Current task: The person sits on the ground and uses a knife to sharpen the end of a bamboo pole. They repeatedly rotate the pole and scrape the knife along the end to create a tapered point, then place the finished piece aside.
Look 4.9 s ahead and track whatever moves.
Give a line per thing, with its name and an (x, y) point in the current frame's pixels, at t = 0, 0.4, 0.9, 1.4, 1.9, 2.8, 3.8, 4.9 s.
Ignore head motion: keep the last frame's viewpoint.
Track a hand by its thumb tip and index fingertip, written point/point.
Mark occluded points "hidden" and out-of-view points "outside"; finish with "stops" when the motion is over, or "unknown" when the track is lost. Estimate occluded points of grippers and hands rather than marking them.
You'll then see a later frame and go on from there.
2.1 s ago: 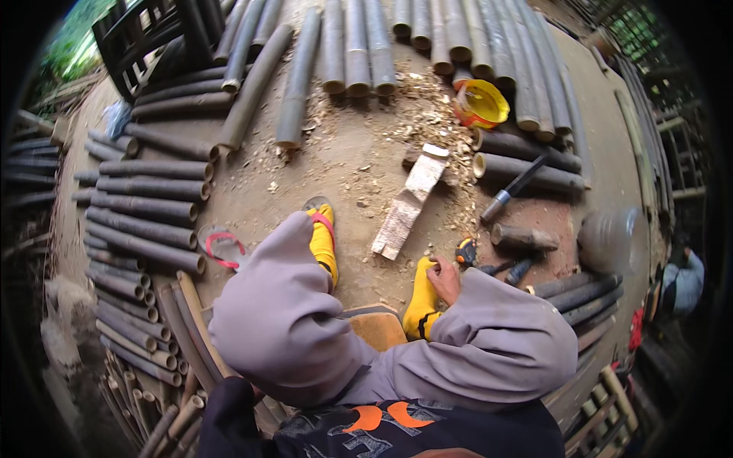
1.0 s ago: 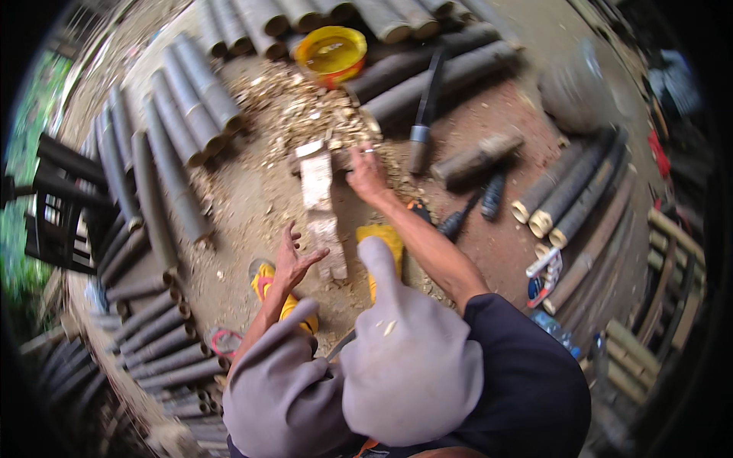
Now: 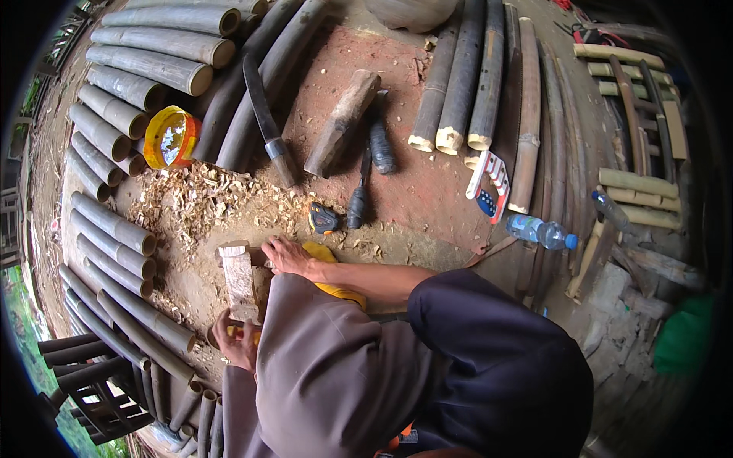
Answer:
hand saw with red, white and blue handle: (493, 181) (494, 178) (490, 178) (490, 178) (489, 177) (536, 170) (536, 177) hidden
slender light brown bamboo pole: (529, 114) (529, 114) (534, 128) (535, 125) (526, 118) (526, 118) (510, 89) hidden
left hand: (248, 322)/(225, 308) (248, 315)/(236, 304) (253, 312)/(245, 299) (255, 317)/(248, 305) (258, 316)/(252, 303) (257, 316)/(252, 306) (260, 313)/(254, 303) (255, 311)/(247, 302)
right hand: (274, 268)/(263, 245) (453, 175)/(471, 152) (522, 153)/(520, 158) (511, 158)/(526, 162) (475, 178)/(493, 163) (506, 166)/(513, 147) (500, 143)/(500, 150) (348, 110)/(335, 96)

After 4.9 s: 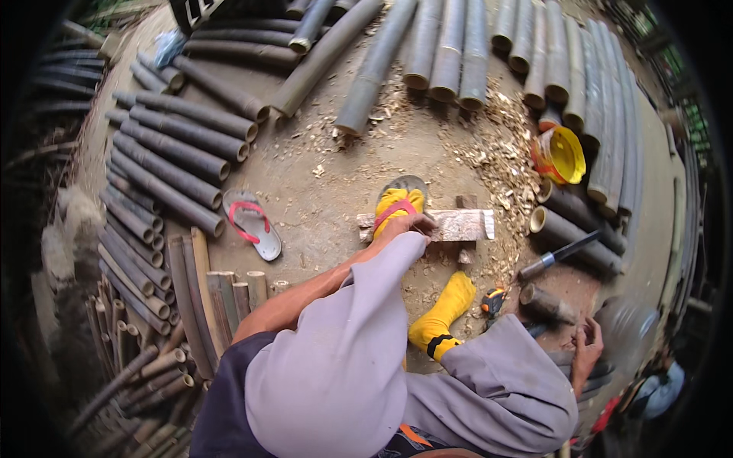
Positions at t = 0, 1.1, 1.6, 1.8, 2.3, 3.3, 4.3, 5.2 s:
brown bamboo tube with pale cut end: (243, 53) (243, 53) (243, 53) (243, 53) (243, 53) (242, 57) (230, 81) (230, 81)
dark blue-grey bamboo tube: (244, 35) (244, 35) (244, 35) (244, 35) (244, 35) (244, 35) (238, 37) (217, 54)
left hand: (427, 239)/(431, 227) (277, 191)/(265, 181) (282, 196)/(268, 184) (283, 196)/(268, 183) (282, 197)/(267, 185) (281, 198)/(267, 186) stops
right hand: (581, 331)/(586, 319) (325, 174)/(319, 157) (254, 148)/(251, 118) (250, 155)/(253, 125) (273, 98)/(270, 86) (289, 86)/(291, 61) (306, 61)/(304, 42) (313, 53)/(310, 32)

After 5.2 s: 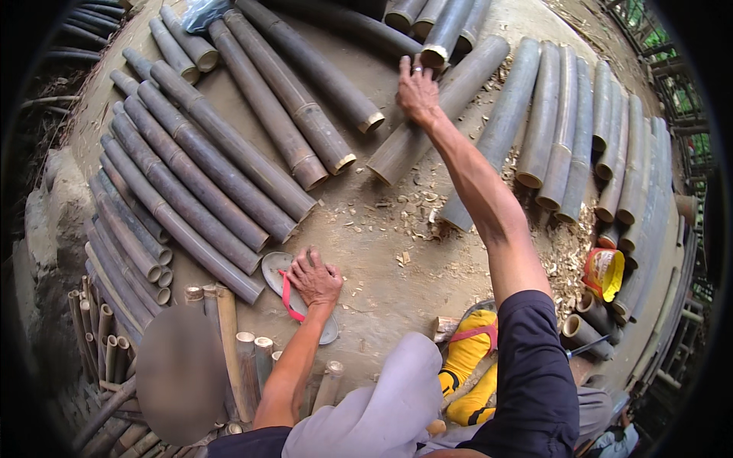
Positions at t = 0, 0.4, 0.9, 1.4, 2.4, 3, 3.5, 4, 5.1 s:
dark blue-grey bamboo tube: (312, 63) (312, 63) (312, 63) (312, 63) (312, 63) (315, 73) (316, 85) stops
dark olive-grey bamboo tube: (361, 25) (364, 38) (351, 39) (331, 68) (325, 57) (316, 43) (340, 79) (345, 75) (345, 75)
thick tan bamboo tube: (442, 109) (442, 109) (442, 109) (442, 109) (442, 109) (442, 109) (442, 109) (453, 116) (455, 120)
long grey-brown bamboo pole: (234, 141) (234, 141) (234, 141) (234, 141) (234, 141) (234, 141) (234, 141) (234, 141) (242, 154)
right hand: (404, 85)/(408, 55) (395, 79)/(397, 58) (387, 73)/(402, 51) (365, 126)/(380, 99) (370, 131)/(366, 111) (389, 113)/(388, 106) (384, 145)/(384, 126) (394, 159)/(391, 135) (315, 229)/(306, 202)

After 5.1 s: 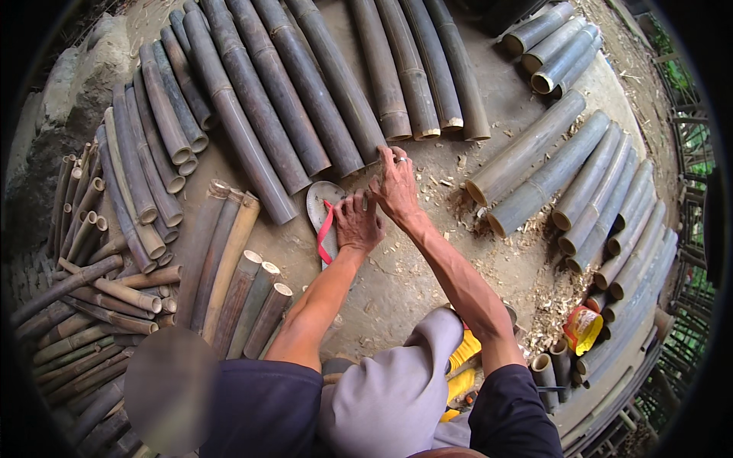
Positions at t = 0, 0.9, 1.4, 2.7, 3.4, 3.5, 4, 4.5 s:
long grey-brown bamboo pole: (340, 78) (338, 78) (335, 74) (421, 218) (433, 247) (430, 250) stops
long dark purplish bamboo pole: (308, 87) (305, 85) (306, 82) (469, 287) (493, 341) stops
left hand: (375, 217)/(371, 186) (375, 217)/(369, 191) (373, 216)/(367, 194) (337, 224)/(336, 216) (421, 226)/(426, 226) (424, 228)/(428, 230) (420, 236)/(426, 236) (421, 238)/(429, 240)
right hand: (378, 178)/(382, 149) (364, 175)/(354, 146) (370, 166)/(358, 133) (415, 318)/(434, 289) (455, 353)/(468, 324) (458, 356)/(470, 329) (468, 357)/(476, 336) (463, 351)/(472, 331)

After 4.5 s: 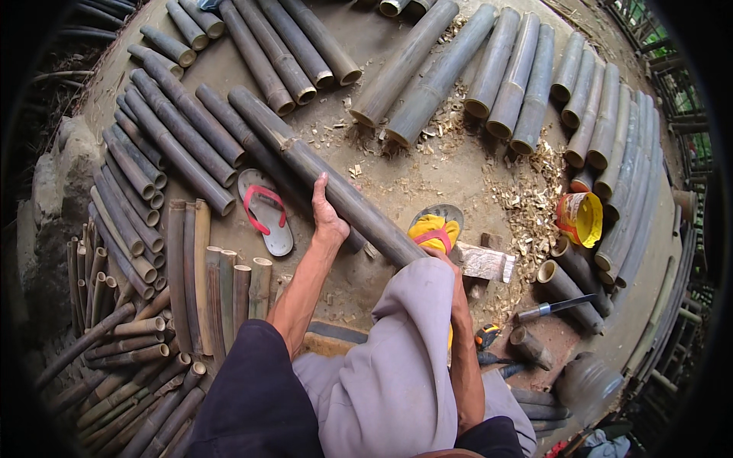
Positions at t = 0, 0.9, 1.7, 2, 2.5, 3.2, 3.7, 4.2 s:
long grey-brown bamboo pole: (323, 180) (324, 180) (300, 161) (296, 163) stops
left hand: (322, 174)/(341, 178) (322, 174)/(344, 177) (324, 217)/(323, 211) (318, 228)/(328, 220) (342, 242)/(344, 236) (358, 251)/(356, 244) stops
right hand: (418, 272)/(422, 249) (420, 273)/(423, 249) (372, 257)/(367, 213) (366, 269)/(348, 227) stops

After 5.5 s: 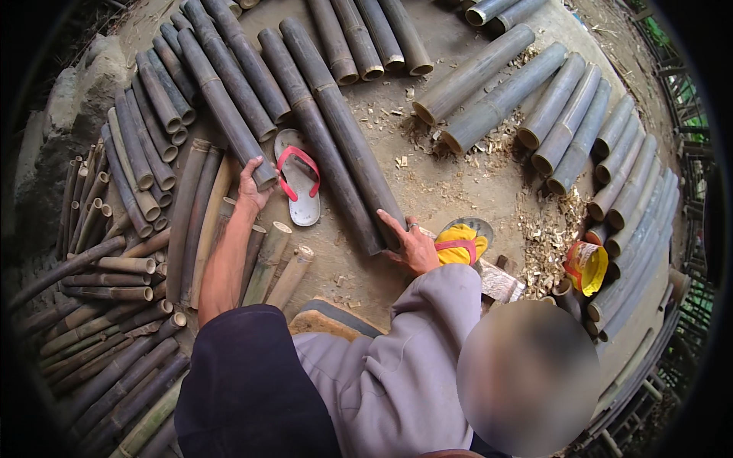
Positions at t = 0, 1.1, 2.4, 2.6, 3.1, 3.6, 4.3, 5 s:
left hand: (259, 158)/(268, 161) (271, 165)/(265, 170) (353, 186)/(328, 178) (353, 187)/(335, 180) (345, 188)/(325, 182) (367, 171)/(346, 165) (345, 185)/(349, 182) (357, 176)/(358, 176)
right hand: (388, 253)/(384, 211) (389, 253)/(384, 211) (388, 254)/(383, 211) (389, 253)/(384, 210) (384, 253)/(389, 206) (384, 241)/(404, 215) (388, 235)/(399, 213) (380, 251)/(381, 241)

